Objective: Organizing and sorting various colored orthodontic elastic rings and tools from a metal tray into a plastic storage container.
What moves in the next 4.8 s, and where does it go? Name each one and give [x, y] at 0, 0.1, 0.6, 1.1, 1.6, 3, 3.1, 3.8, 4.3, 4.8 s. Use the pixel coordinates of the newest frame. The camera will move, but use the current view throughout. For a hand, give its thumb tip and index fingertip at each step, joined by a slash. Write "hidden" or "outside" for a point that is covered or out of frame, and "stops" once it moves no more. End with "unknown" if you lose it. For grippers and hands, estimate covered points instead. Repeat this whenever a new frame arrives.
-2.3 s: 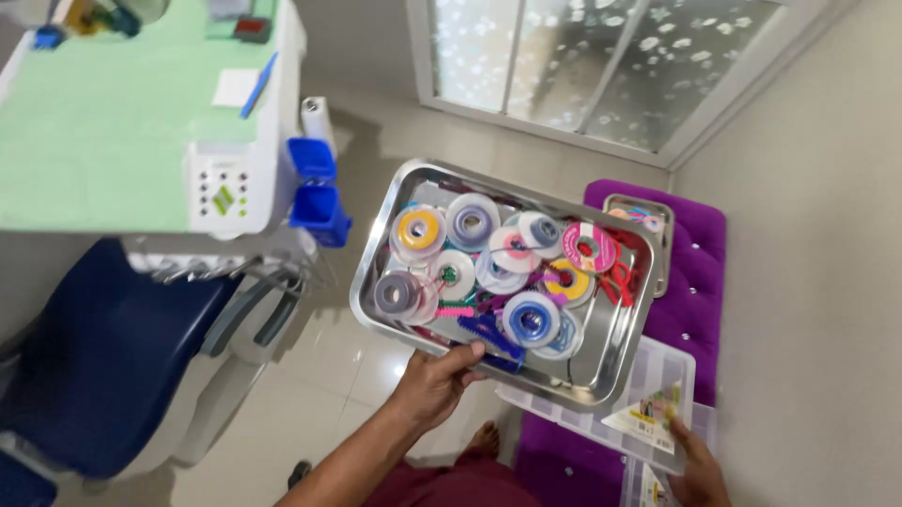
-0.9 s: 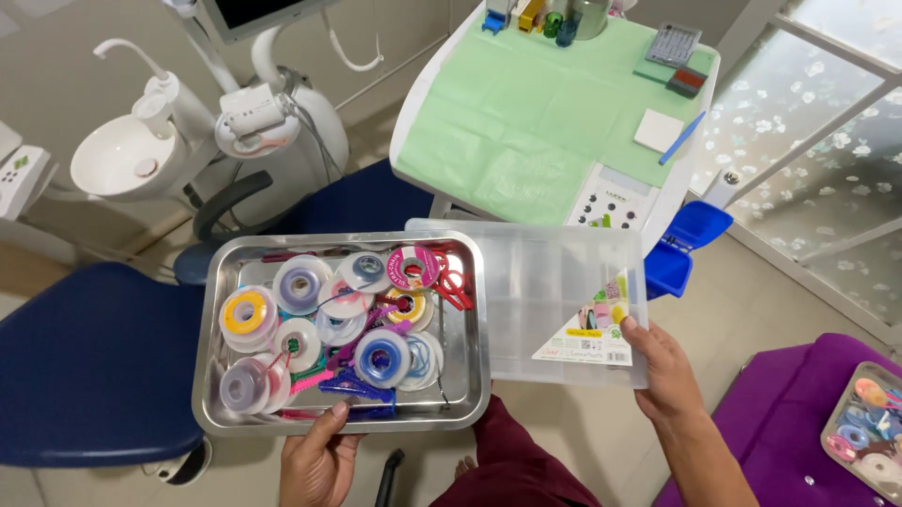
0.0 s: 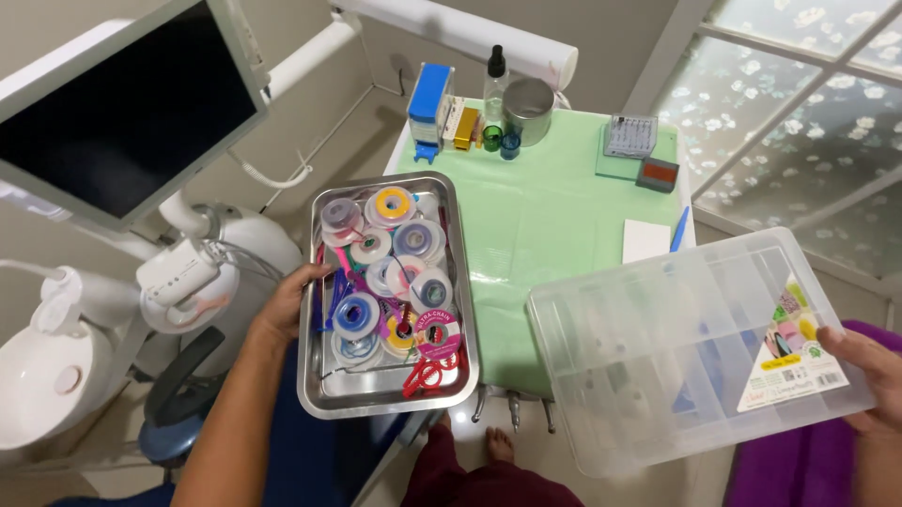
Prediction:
metal tray of orthodontic elastics: [388, 293] [379, 294] [389, 313] [390, 313] [400, 307] [400, 306] [392, 311] [374, 268] [398, 255] [419, 248]
clear plastic compartment box with lid: [693, 348] [688, 344] [627, 296] [586, 249] [585, 245] [599, 225] [603, 225] [607, 227] [605, 227] [619, 219]
green elastic spool with pink label: [437, 334] [429, 334] [437, 348] [435, 347] [448, 350] [453, 329] [449, 324] [427, 222] [448, 208] [463, 203]
dark blue-grey elastic spool: [433, 290] [425, 293] [432, 309] [427, 311] [442, 311] [437, 293] [429, 292] [392, 222] [413, 212] [428, 207]
pink elastic spool: [406, 276] [399, 278] [410, 295] [406, 296] [421, 294] [410, 286] [402, 287] [376, 236] [397, 226] [414, 224]
translucent pale lavender elastic spool: [383, 279] [376, 281] [389, 295] [385, 297] [400, 294] [391, 293] [381, 296] [369, 254] [392, 247] [411, 244]
bright blue elastic spool: [355, 314] [349, 316] [363, 330] [363, 332] [376, 326] [376, 332] [370, 338] [401, 280] [429, 267] [444, 266]
light blue elastic spool: [357, 346] [350, 348] [365, 358] [368, 361] [379, 355] [385, 361] [384, 364] [429, 288] [458, 272] [472, 267]
dark blue ligature tie stick: [335, 299] [329, 300] [344, 316] [348, 314] [361, 308] [354, 322] [346, 330] [381, 305] [412, 293] [432, 289]
left hand: [325, 266]/[338, 279] [318, 264]/[337, 278] [316, 271]/[349, 277] [306, 273]/[327, 279] [330, 263]/[334, 283] [310, 284]/[313, 302] [296, 296]/[303, 310] [322, 324]/[330, 333] [368, 329]/[362, 332] [418, 332]/[415, 342]
right hand: [832, 331]/[781, 332] [822, 314]/[778, 322] [719, 224]/[691, 207] [704, 239]/[686, 235] [693, 234]/[676, 237] [616, 294]/[609, 263] [619, 291]/[614, 263] [630, 293]/[627, 265] stops

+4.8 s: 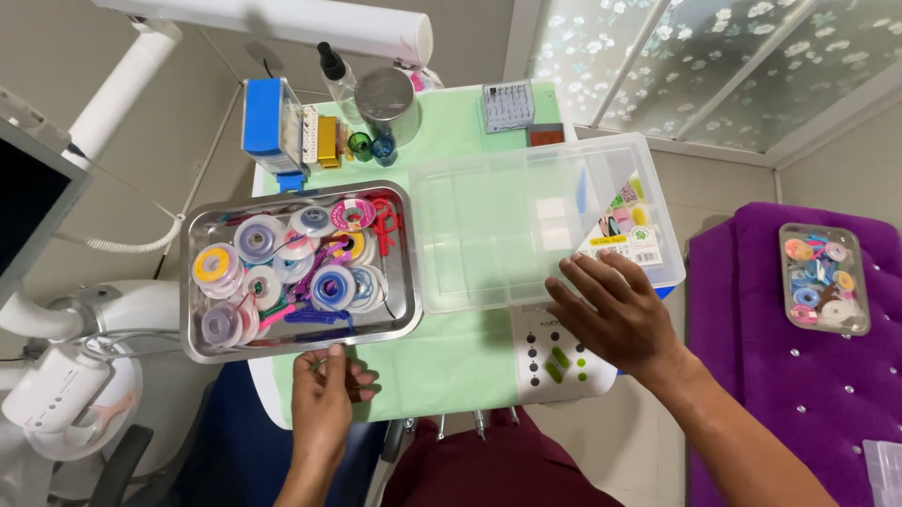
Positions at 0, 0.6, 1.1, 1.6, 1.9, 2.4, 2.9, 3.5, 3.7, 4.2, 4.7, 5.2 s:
clear plastic compartment box with lid: [543, 223] [556, 227] [553, 231] [553, 225] [560, 225] [546, 224] [553, 235] [557, 237] [558, 236] [559, 241] [563, 239] [565, 235]
left hand: [337, 346]/[337, 354] [493, 285]/[441, 191] [503, 348]/[478, 234] [467, 321]/[479, 248] [466, 320]/[445, 240] [466, 321]/[455, 303] [471, 328]/[462, 319] [473, 331]/[467, 315] [473, 328]/[468, 310] [479, 330]/[469, 314] [487, 329]/[469, 319] [491, 328]/[474, 309]
right hand: [554, 308]/[550, 282] [536, 334]/[512, 235] [551, 316]/[512, 255] [549, 301]/[524, 259] [557, 307]/[531, 264] [561, 100]/[547, 59] outside outside outside outside [546, 21]/[524, 1] [574, 164]/[558, 145]

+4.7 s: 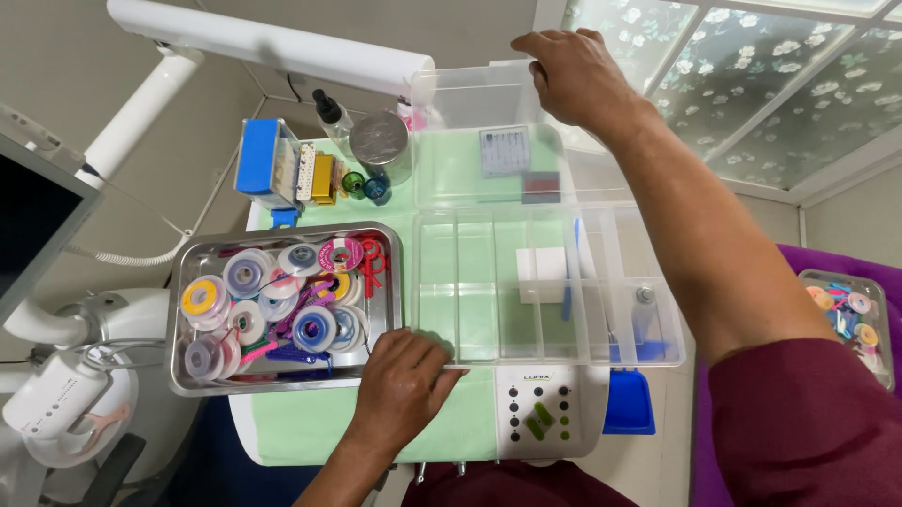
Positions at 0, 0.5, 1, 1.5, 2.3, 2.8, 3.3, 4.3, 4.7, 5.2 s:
clear plastic compartment box with lid: [545, 284] [540, 285] [522, 291] stops
green elastic spool with pink label: [340, 256] [340, 256] [340, 256] [329, 256] [433, 273] [459, 282] [465, 233] [402, 262] [415, 233] [417, 230]
dark blue-grey elastic spool: [300, 259] [300, 259] [300, 259] [303, 260] [391, 267] [384, 276] [379, 281] [362, 269] [365, 263] [346, 265]
left hand: [461, 373]/[443, 361] [463, 373]/[446, 353] [302, 311]/[296, 300] [299, 279]/[303, 252] [376, 274]/[381, 243] [381, 290]/[386, 286] [369, 295]/[374, 298] [358, 291]/[329, 248] [361, 284]/[337, 242] [345, 287]/[323, 250]
right hand: [539, 66]/[517, 45] [554, 215]/[540, 194] [427, 294]/[423, 279] [347, 270]/[336, 252] [459, 283]/[444, 268] [474, 294]/[465, 280] [483, 239]/[479, 213] [405, 255]/[391, 245] [420, 226]/[408, 213] [416, 225]/[402, 217]

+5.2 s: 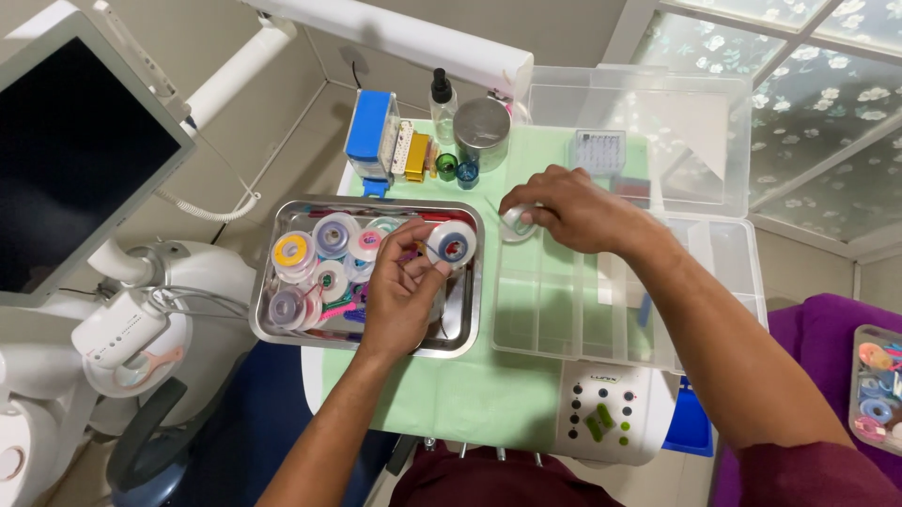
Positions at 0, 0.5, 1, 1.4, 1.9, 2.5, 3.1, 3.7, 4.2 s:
dark blue-grey elastic spool: [452, 245] [467, 248] [507, 253] [541, 230] [530, 246] stops
translucent pale lavender elastic spool: [361, 266] [361, 266] [361, 266] hidden hidden hidden hidden hidden [417, 255]
left hand: [445, 266]/[429, 228] [456, 267]/[443, 229] [489, 269]/[483, 231] [422, 253]/[417, 227] [401, 263]/[402, 245] [363, 259]/[366, 243] [377, 276]/[379, 237] [363, 246]/[362, 217] [393, 254]/[382, 229]
right hand: [520, 216]/[505, 207] [521, 224]/[514, 213] [518, 249]/[504, 220] [544, 233]/[531, 218] [533, 249]/[515, 250] [532, 244]/[514, 238] [495, 293]/[489, 277] [472, 316]/[470, 306] [473, 291]/[469, 270]

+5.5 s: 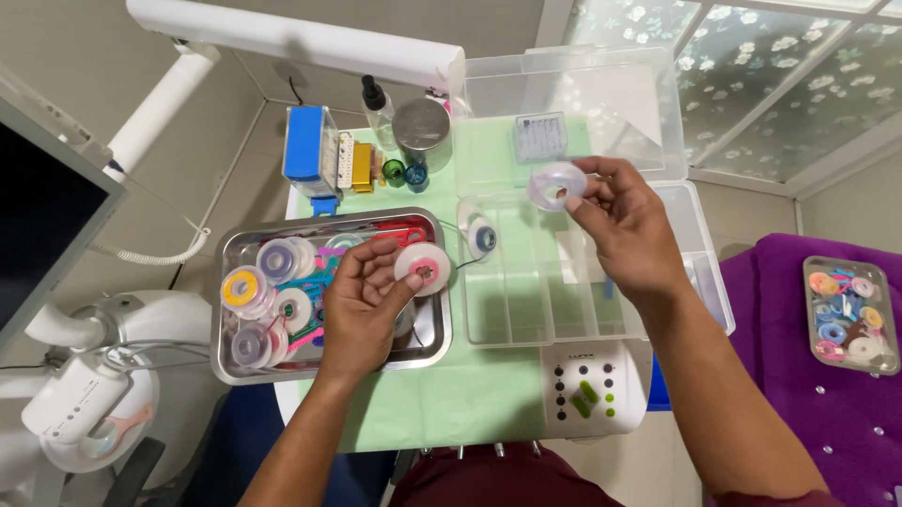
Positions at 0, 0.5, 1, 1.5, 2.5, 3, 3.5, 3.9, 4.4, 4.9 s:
pink elastic spool: [423, 269] [424, 268] [455, 252] [497, 225] [577, 213] [547, 223] [516, 239] stops
translucent pale lavender elastic spool: [557, 186] [516, 220] [514, 226] hidden hidden hidden [503, 213] stops
left hand: [418, 279]/[398, 242] [418, 277]/[400, 241] [457, 257]/[443, 228] [487, 233]/[478, 207] [514, 235]/[520, 223] [500, 236]/[505, 221] [483, 215]/[488, 188] [365, 253]/[362, 239] [294, 314]/[299, 283] [305, 305]/[324, 273]
right hand: [571, 201]/[574, 166] [533, 211]/[504, 200] [519, 223]/[501, 218] [517, 245]/[504, 190] [568, 243]/[574, 182] [543, 257]/[544, 201] [533, 244]/[523, 217] [514, 241]/[515, 227] [395, 274]/[392, 268] [382, 267]/[378, 261]

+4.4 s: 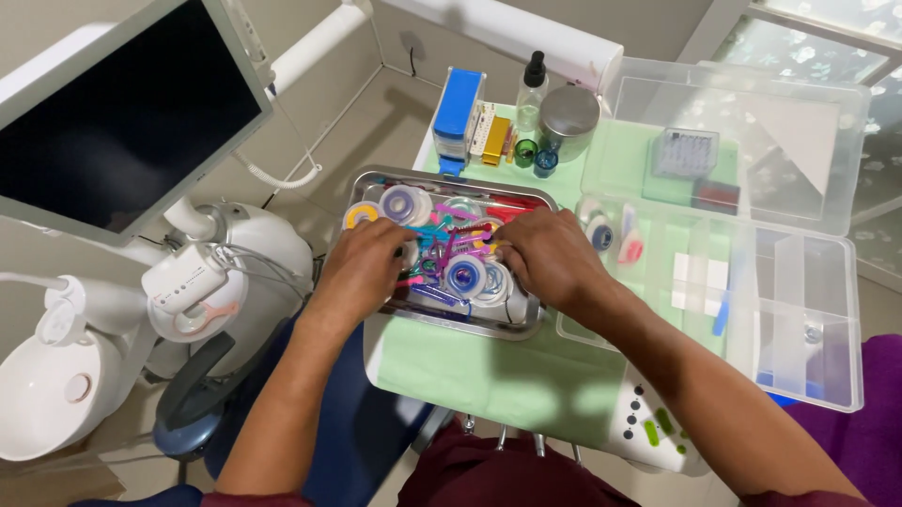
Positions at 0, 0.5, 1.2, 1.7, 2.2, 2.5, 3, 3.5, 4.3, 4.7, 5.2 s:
bright blue elastic spool: [464, 276] [464, 276] [464, 276] [464, 276] [464, 276] [452, 269] [449, 279] [407, 248] [425, 243] [429, 230] [428, 229]
light blue elastic spool: [493, 284] [493, 284] [493, 284] [493, 284] [493, 284] [493, 284] [493, 284] [482, 284] [507, 252] [514, 249] [509, 257]
dark blue ligature tie stick: [440, 296] [440, 296] [440, 296] [440, 296] [440, 296] [440, 296] [440, 296] [440, 296] [440, 296] [443, 290] [465, 291]
left hand: [396, 262]/[408, 235] [406, 257]/[430, 232] [411, 253]/[436, 234] [410, 248]/[434, 226] [437, 311]/[459, 255] [454, 299]/[459, 244] [450, 311]/[463, 259] [427, 276]/[409, 223] [420, 275]/[449, 245] [440, 268]/[451, 249] [439, 260]/[450, 239]
right hand: [503, 251]/[499, 244] [486, 240]/[484, 234] [478, 260]/[467, 245] [532, 253]/[525, 237] [538, 264]/[536, 248] [502, 273]/[501, 257] [508, 261]/[506, 246] [483, 307]/[480, 268] [467, 308]/[477, 292] [459, 306]/[469, 287] [493, 307]/[499, 305]

